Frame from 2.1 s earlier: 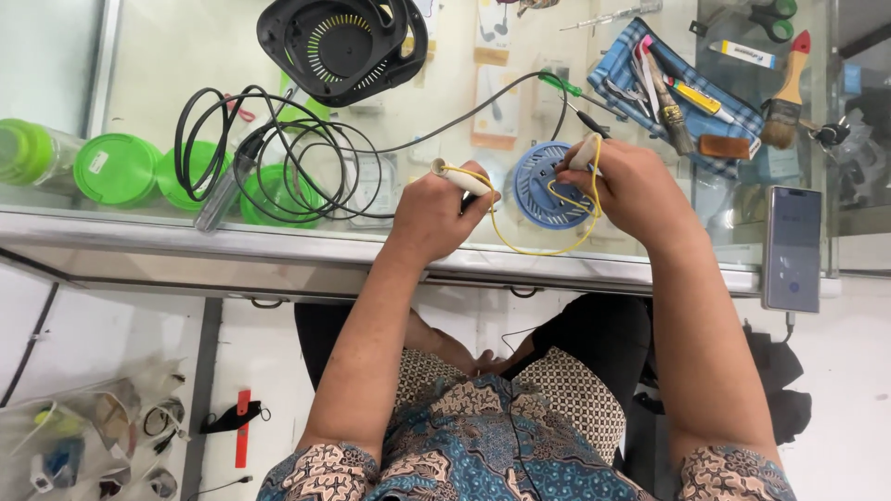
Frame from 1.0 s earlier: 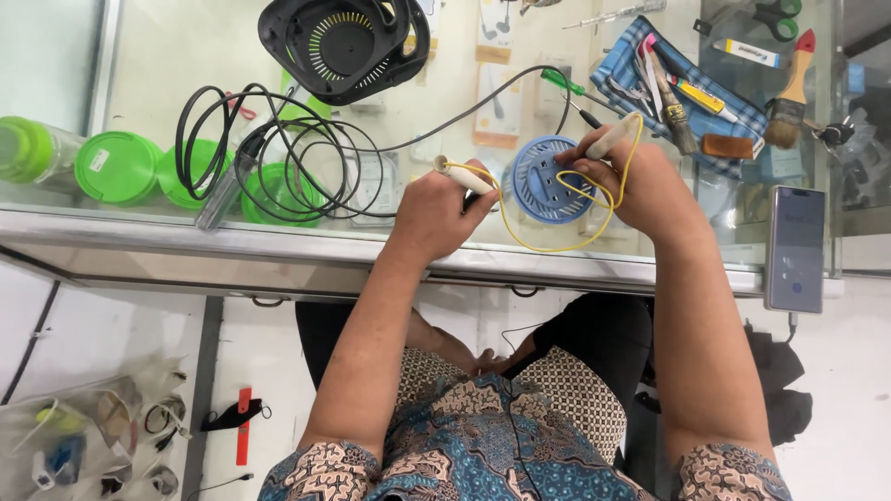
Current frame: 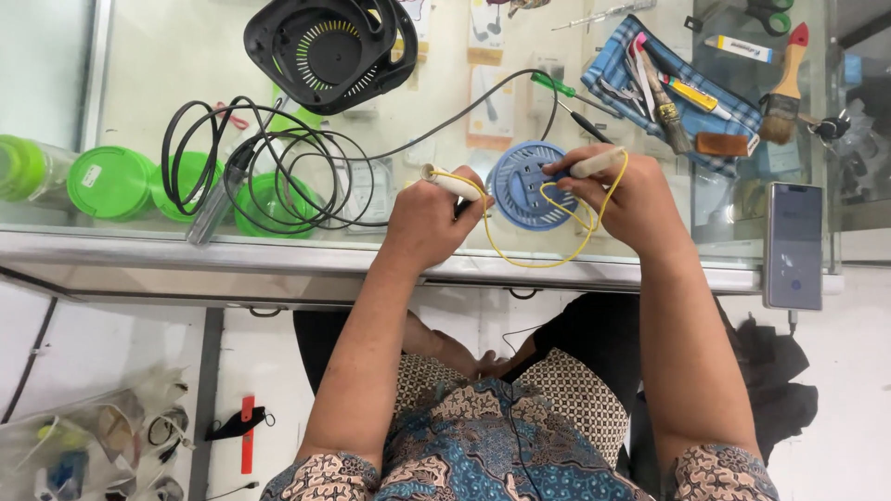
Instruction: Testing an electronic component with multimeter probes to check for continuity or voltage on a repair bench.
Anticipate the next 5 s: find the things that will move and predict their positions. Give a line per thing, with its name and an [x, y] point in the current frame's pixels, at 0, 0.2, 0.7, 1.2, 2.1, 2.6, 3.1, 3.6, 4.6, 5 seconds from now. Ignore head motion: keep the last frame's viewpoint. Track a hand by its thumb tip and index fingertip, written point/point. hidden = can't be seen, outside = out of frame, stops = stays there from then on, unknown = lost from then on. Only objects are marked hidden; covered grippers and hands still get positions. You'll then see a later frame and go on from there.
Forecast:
white test probe with indicator light: [594, 164] [617, 170] [583, 158] [555, 155] [554, 163] [549, 165] [549, 164] [605, 180] [559, 191] [558, 188]
right hand: [551, 182]/[562, 181] [563, 190]/[570, 183] [539, 177]/[544, 172] [530, 177]/[545, 177] [525, 185]/[543, 186] [523, 180]/[538, 182] [522, 181]/[540, 182] [554, 199]/[557, 197] [524, 207]/[538, 205] [528, 205]/[534, 202]

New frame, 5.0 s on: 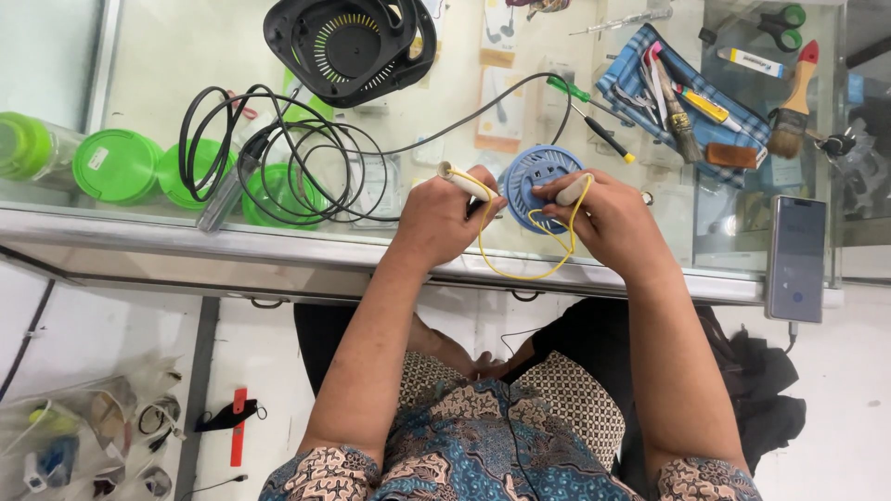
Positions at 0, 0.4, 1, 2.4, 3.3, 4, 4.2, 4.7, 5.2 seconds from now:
white test probe with indicator light: [572, 191] [575, 196] [582, 191] [616, 178] [604, 184] [624, 174] [628, 160] [591, 154] [572, 151]
right hand: [541, 206]/[547, 204] [540, 209]/[548, 205] [546, 207]/[560, 210] [565, 196]/[566, 195] [560, 199]/[565, 196] [571, 191]/[572, 190] [566, 171]/[569, 163] [547, 167]/[551, 162] [540, 168]/[545, 168]

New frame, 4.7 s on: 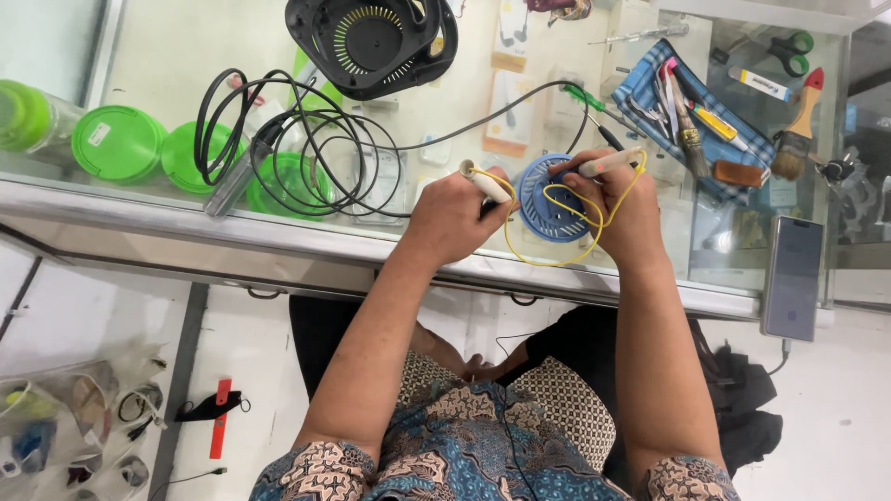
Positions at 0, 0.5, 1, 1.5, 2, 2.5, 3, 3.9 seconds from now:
white test probe with indicator light: [608, 163] [590, 159] [591, 157] [661, 149] [616, 155] [607, 151] [605, 158] [630, 183]
right hand: [564, 173]/[568, 169] [556, 174]/[561, 174] [556, 172]/[561, 174] [602, 162]/[603, 155] [568, 172]/[569, 169] [564, 173]/[562, 170] [567, 172]/[572, 170] [589, 193]/[596, 188]

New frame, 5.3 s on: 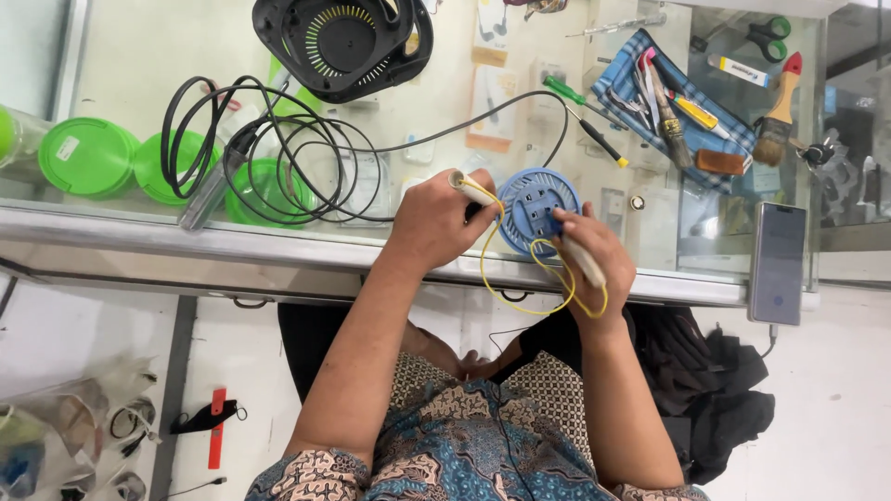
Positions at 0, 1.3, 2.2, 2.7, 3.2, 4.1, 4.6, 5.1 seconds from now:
white tube test probe: [473, 191] [468, 190] [468, 187] [472, 200] [449, 181] [468, 191] [477, 200] [476, 206]
white test probe with indicator light: [581, 259] [629, 220] [631, 208] [619, 175] [607, 184] [614, 187] [602, 193] [653, 231]
right hand: [550, 237]/[561, 227] [569, 221]/[604, 231] [576, 208]/[582, 204] [567, 191]/[577, 183] [566, 194]/[574, 185] [563, 197]/[585, 170] [558, 201]/[577, 181] [596, 229]/[610, 222]

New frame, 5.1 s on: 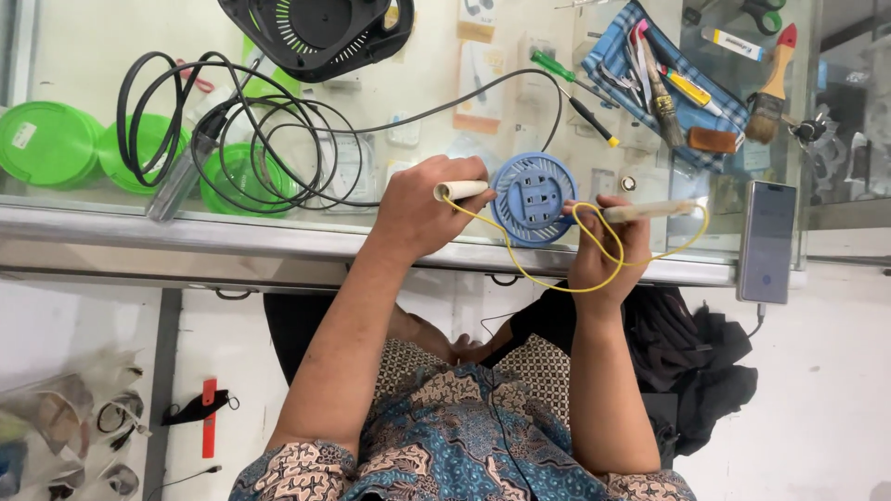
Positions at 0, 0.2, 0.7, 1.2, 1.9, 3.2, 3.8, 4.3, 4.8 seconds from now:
white tube test probe: [462, 189] [461, 188] [460, 188] [448, 172] [457, 177] stops
white test probe with indicator light: [645, 212] [634, 205] [616, 198] [614, 177] [610, 179] [546, 224] [634, 170] [591, 168] [550, 188]
right hand: [586, 211]/[601, 203] [575, 207]/[590, 198] [558, 203]/[568, 205] [562, 193]/[573, 200] [564, 194]/[574, 197] [531, 220]/[535, 207] [576, 184]/[579, 178] [545, 184]/[552, 177] [524, 191]/[534, 188]

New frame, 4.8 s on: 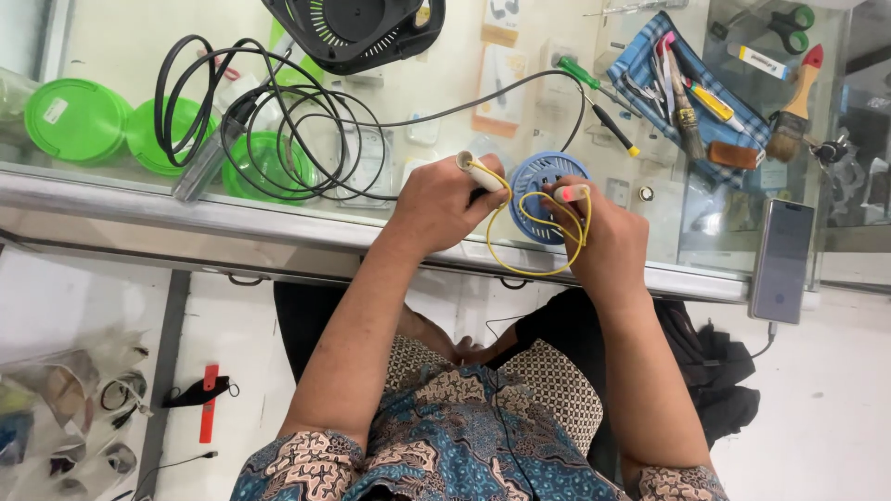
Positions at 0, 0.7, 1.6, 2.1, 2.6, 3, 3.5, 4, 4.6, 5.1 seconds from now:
white tube test probe: [480, 171] [481, 172] [481, 171] [482, 172] [454, 163] [447, 181] [455, 226] [475, 227] [475, 224] [445, 242]
white test probe with indicator light: [569, 193] [658, 153] [571, 174] [577, 177] [670, 186] [581, 251] [594, 249] [602, 248] stops
round blue socket reel: [550, 198] [550, 198] [544, 196] [547, 195] [552, 194] [562, 193] [594, 168] stops
black power plug with cord: [476, 195] [476, 195] [475, 195] [477, 195] [470, 195] [492, 196] [492, 196] [502, 185] [491, 189] [491, 194]
left hand: [510, 194]/[493, 184] [507, 192]/[489, 185] [509, 193]/[491, 181] [509, 193]/[495, 180] [501, 177]/[497, 177] [480, 145]/[491, 139] [503, 181]/[518, 166] [524, 213]/[525, 205] [509, 218]/[510, 203] [486, 211]/[493, 189]
right hand: [543, 195]/[554, 193] [598, 164]/[601, 160] [540, 177]/[551, 178] [541, 176]/[554, 173] [635, 184]/[634, 202] [539, 238]/[587, 240] [567, 210]/[603, 224] [585, 197]/[609, 222] stops

